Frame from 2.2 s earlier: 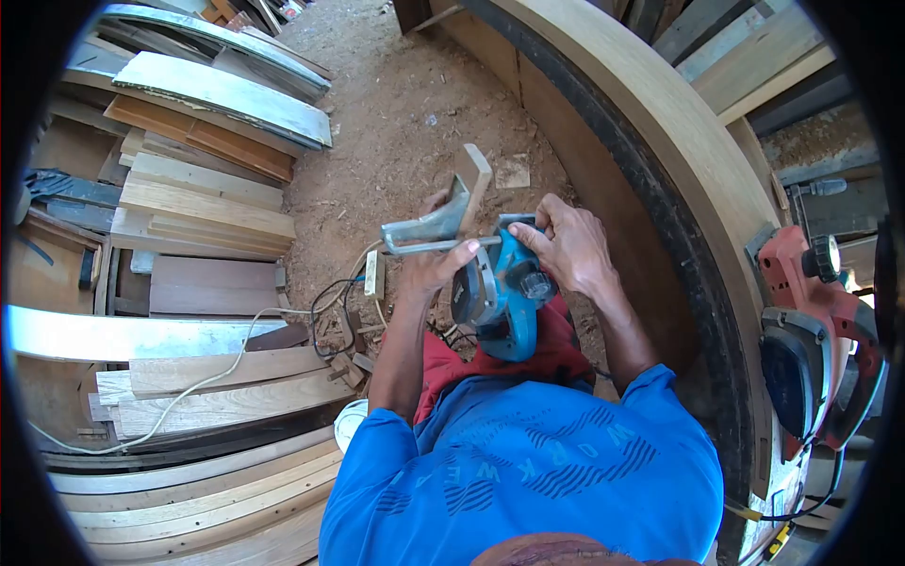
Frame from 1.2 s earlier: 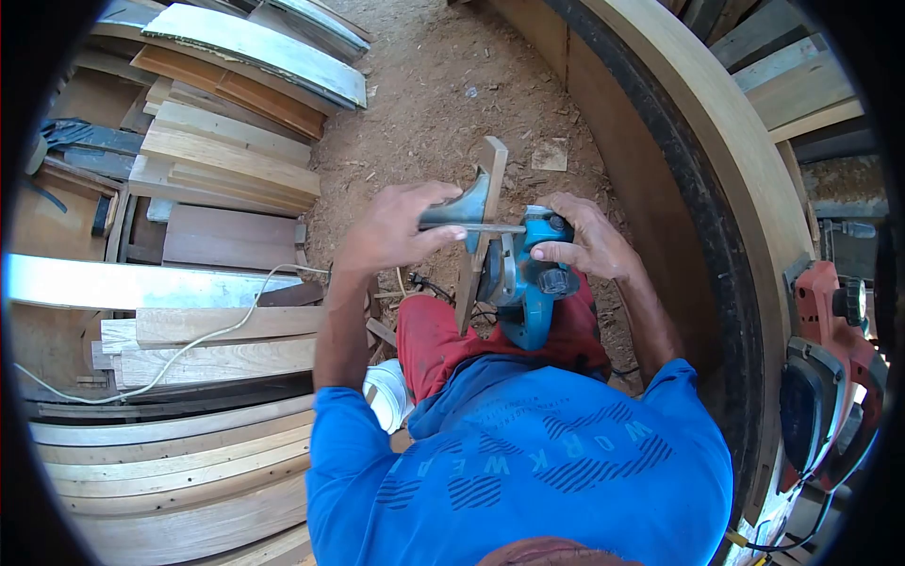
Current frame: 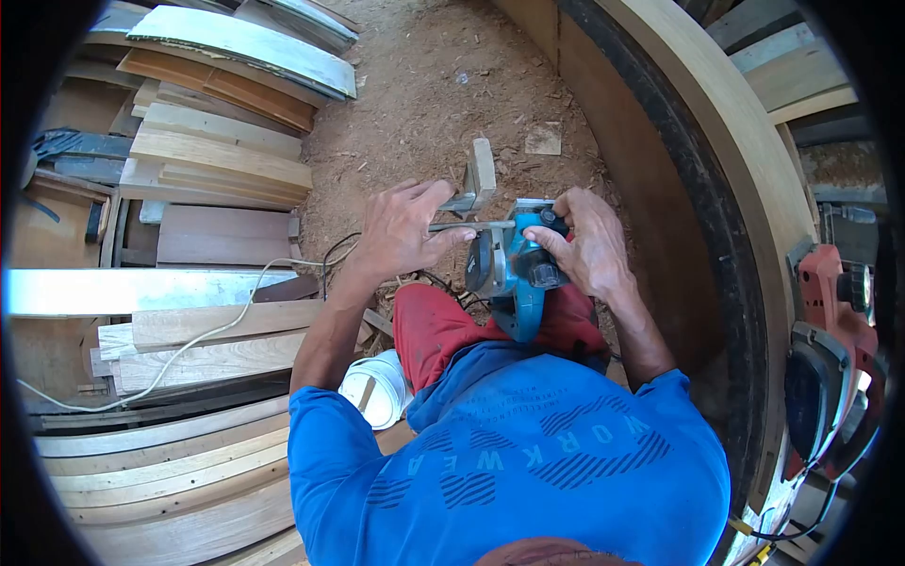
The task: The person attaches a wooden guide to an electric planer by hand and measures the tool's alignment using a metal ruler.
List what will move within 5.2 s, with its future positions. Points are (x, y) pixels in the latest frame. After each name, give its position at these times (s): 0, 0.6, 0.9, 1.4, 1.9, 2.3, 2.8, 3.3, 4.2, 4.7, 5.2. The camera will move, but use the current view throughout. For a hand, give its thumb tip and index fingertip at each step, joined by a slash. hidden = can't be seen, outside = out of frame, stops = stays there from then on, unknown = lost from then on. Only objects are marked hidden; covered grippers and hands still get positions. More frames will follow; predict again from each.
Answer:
teal electric planer: (520, 266) (520, 268) (517, 271) (513, 277) (508, 282) (507, 283) (508, 278) (507, 279) (504, 282) (495, 277) (472, 248)
wooden guide fence with metal bracket: (472, 191) (474, 191) (472, 190) (469, 200) (456, 215) (464, 207) (464, 203) (459, 203) (454, 211) (425, 222) (381, 211)
left hand: (475, 238)/(444, 202) (473, 240)/(443, 205) (471, 241)/(442, 205) (464, 252)/(438, 207) (449, 253)/(423, 221) (458, 256)/(432, 219) (458, 252)/(433, 217) (454, 253)/(430, 218) (454, 260)/(431, 219) (434, 266)/(408, 226) (400, 245)/(368, 221)
right hand: (535, 232)/(566, 215) (545, 224)/(552, 214) (525, 230)/(538, 186) (513, 258)/(519, 221) (506, 261)/(515, 230) (508, 263)/(514, 229) (525, 239)/(545, 229) (534, 244)/(532, 224) (510, 264)/(509, 229) (504, 318)/(531, 298) (479, 317)/(472, 299)

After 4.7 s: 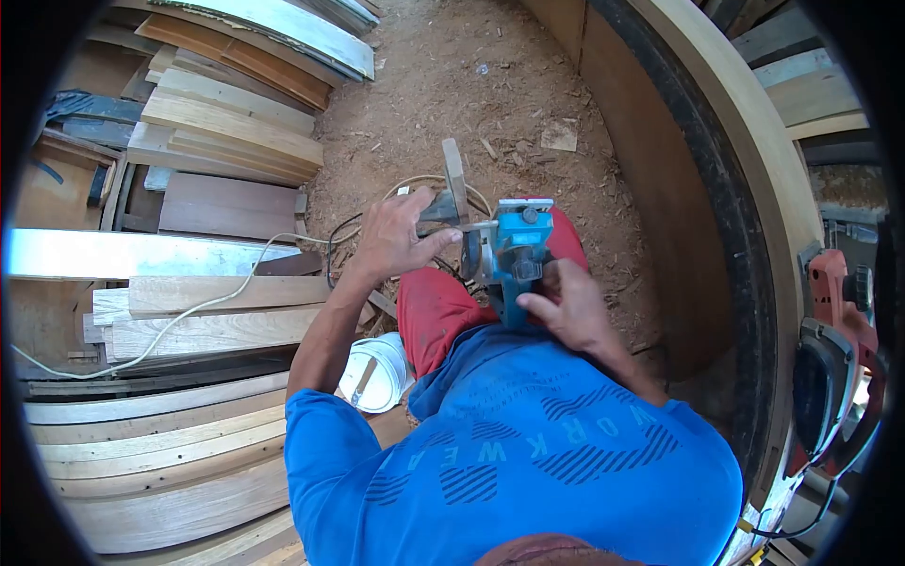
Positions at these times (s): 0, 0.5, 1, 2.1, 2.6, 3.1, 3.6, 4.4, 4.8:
teal electric planer: (515, 259) (494, 228) (512, 236) (556, 252) (553, 252) (545, 256) (537, 256) (542, 258) (512, 255)
wooden guide fence with metal bracket: (451, 197) (410, 180) (437, 183) (511, 162) (508, 160) (501, 165) (493, 172) (483, 185) (427, 193)
left hand: (457, 241)/(433, 199) (426, 215)/(395, 188) (445, 223)/(413, 197) (495, 216)/(489, 168) (488, 217)/(483, 167) (494, 219)/(473, 164) (492, 221)/(464, 177) (485, 238)/(454, 198) (439, 242)/(417, 209)
right hand: (523, 300)/(548, 282) (497, 298)/(490, 280) (517, 307)/(513, 287) (580, 201)/(601, 198) (579, 201)/(586, 177) (546, 236)/(555, 191) (539, 242)/(548, 198) (558, 249)/(551, 192) (518, 263)/(517, 215)

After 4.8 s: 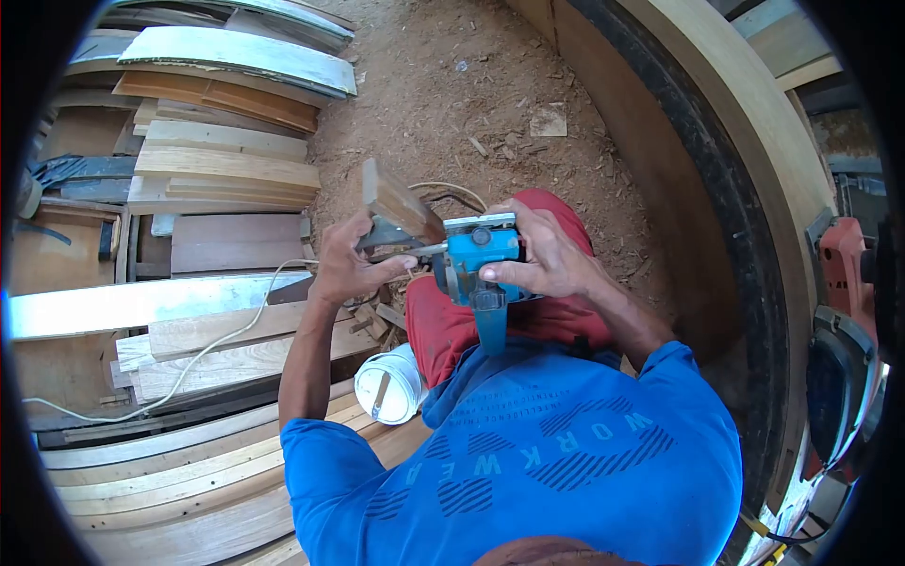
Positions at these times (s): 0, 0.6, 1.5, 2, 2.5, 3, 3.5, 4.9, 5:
teal electric planer: (482, 269) (474, 270) (472, 246) (494, 263) (491, 262) (493, 257) (495, 261) (486, 256) (477, 254)
wooden guide fence with metal bracket: (393, 216) (364, 235) (354, 214) (390, 228) (394, 212) (410, 201) (424, 197) (401, 203) (391, 203)
left hand: (412, 263)/(387, 234) (396, 271)/(372, 244) (389, 256)/(363, 236) (424, 274)/(390, 241) (417, 269)/(382, 221) (433, 262)/(386, 226) (447, 259)/(400, 224) (429, 250)/(384, 226) (421, 251)/(376, 228)
right hand: (487, 277)/(485, 225) (467, 277)/(457, 215) (504, 276)/(479, 194) (509, 283)/(502, 210) (501, 273)/(493, 210) (492, 248)/(525, 222) (522, 233)/(524, 206) (486, 255)/(500, 198) (476, 239)/(491, 193)

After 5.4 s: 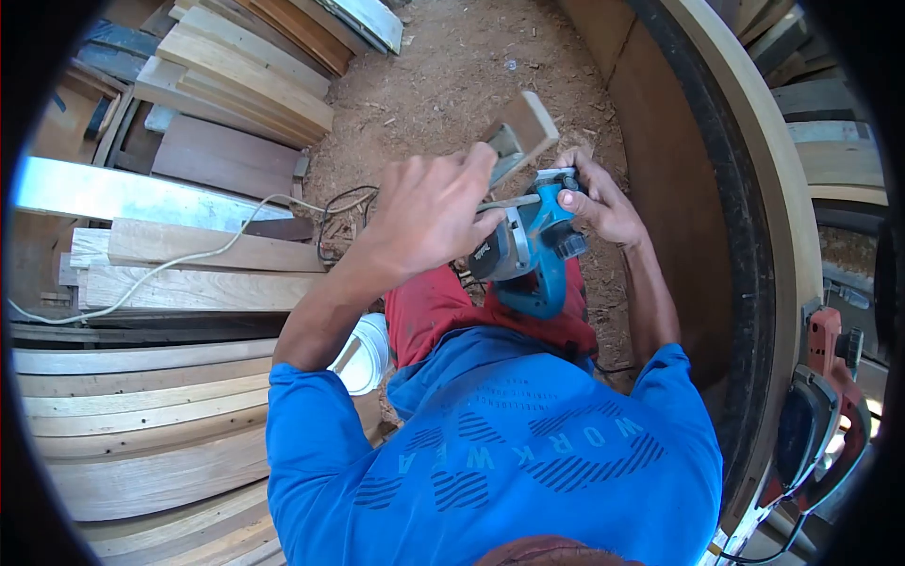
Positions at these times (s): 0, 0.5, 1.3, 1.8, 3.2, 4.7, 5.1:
teal electric planer: (530, 248) (524, 252) (552, 260) (563, 273) (570, 271) (551, 253) (550, 253)
wooden guide fence with metal bracket: (506, 149) (512, 146) (461, 133) (514, 156) (560, 163) (555, 152) (557, 152)
left hand: (496, 215)/(476, 166) (495, 212)/(487, 159) (474, 206)/(423, 164) (525, 229)/(488, 183) (575, 242)/(547, 196) (554, 203)/(526, 179) (553, 208)/(525, 186)
right hand: (559, 196)/(555, 178) (543, 233)/(585, 197) (593, 246)/(600, 207) (607, 252)/(609, 210) (606, 241)/(609, 204) (591, 179)/(603, 198) (598, 188)/(603, 195)

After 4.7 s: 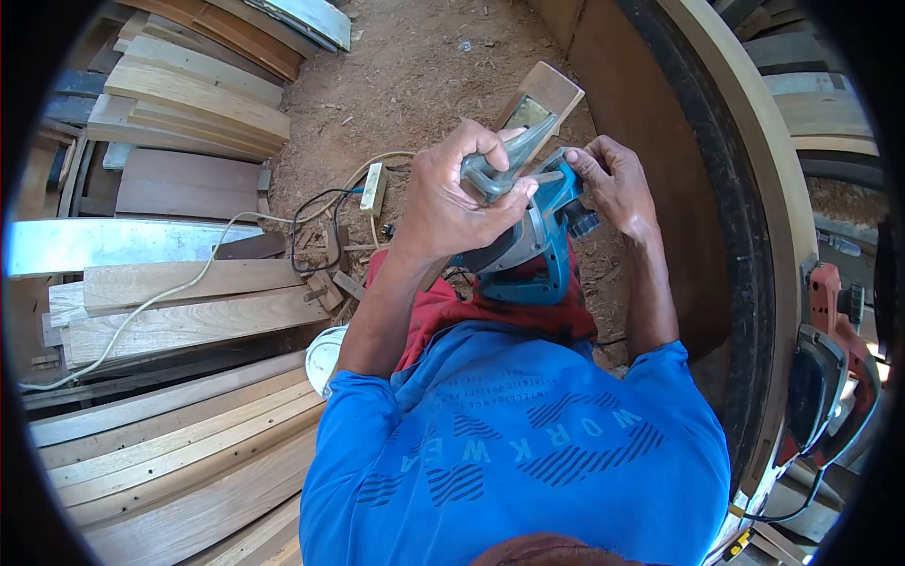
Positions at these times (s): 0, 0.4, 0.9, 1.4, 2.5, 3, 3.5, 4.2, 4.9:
teal electric planer: (532, 236) (531, 237) (529, 239) (524, 237) (510, 241) (510, 239) (503, 239) (523, 276) (519, 246)
wooden guide fence with metal bracket: (526, 130) (528, 130) (526, 133) (529, 131) (501, 153) (511, 155) (482, 165) (522, 237) (512, 278)
left hand: (531, 186)/(497, 164) (531, 191)/(497, 171) (518, 194)/(495, 178) (516, 196)/(487, 177) (469, 208)/(442, 170) (509, 242)/(480, 190) (492, 248)/(465, 189) (516, 283)/(503, 228) (505, 289)/(503, 271)
right hand: (565, 153)/(581, 172) (574, 162)/(579, 168) (575, 165)/(579, 168) (578, 180)/(580, 161) (532, 218)/(530, 187) (530, 219)/(531, 184) (523, 247)/(516, 193) (560, 252)/(555, 229) (550, 300)/(567, 294)

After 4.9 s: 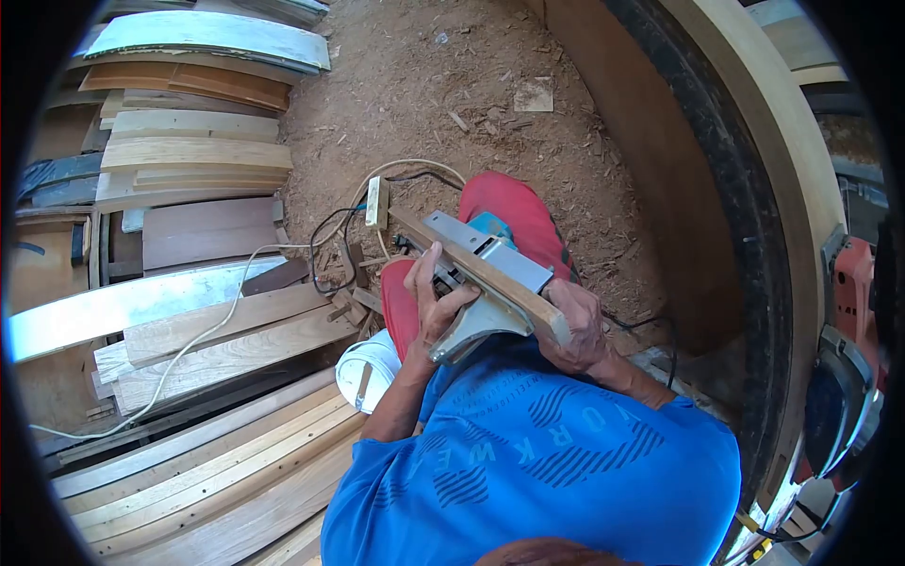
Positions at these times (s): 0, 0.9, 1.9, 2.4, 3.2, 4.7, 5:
teal electric planer: (488, 259) (463, 272) (282, 307) (340, 311) (361, 311) (361, 326) (361, 332)
wooden guide fence with metal bracket: (485, 293) (434, 277) (247, 348) (325, 333) (331, 301) (337, 318) (333, 326)
left hand: (486, 301)/(474, 287) (463, 297)/(423, 272) (300, 336)/(268, 339) (366, 339)/(320, 339) (372, 306)/(318, 310) (374, 324)/(324, 329) (376, 330)/(329, 336)
right hand: (523, 314)/(544, 303) (474, 290)/(458, 232) (273, 315)/(250, 267) (371, 320)/(334, 288) (363, 290)/(354, 274) (367, 308)/(349, 289) (363, 318)/(345, 297)

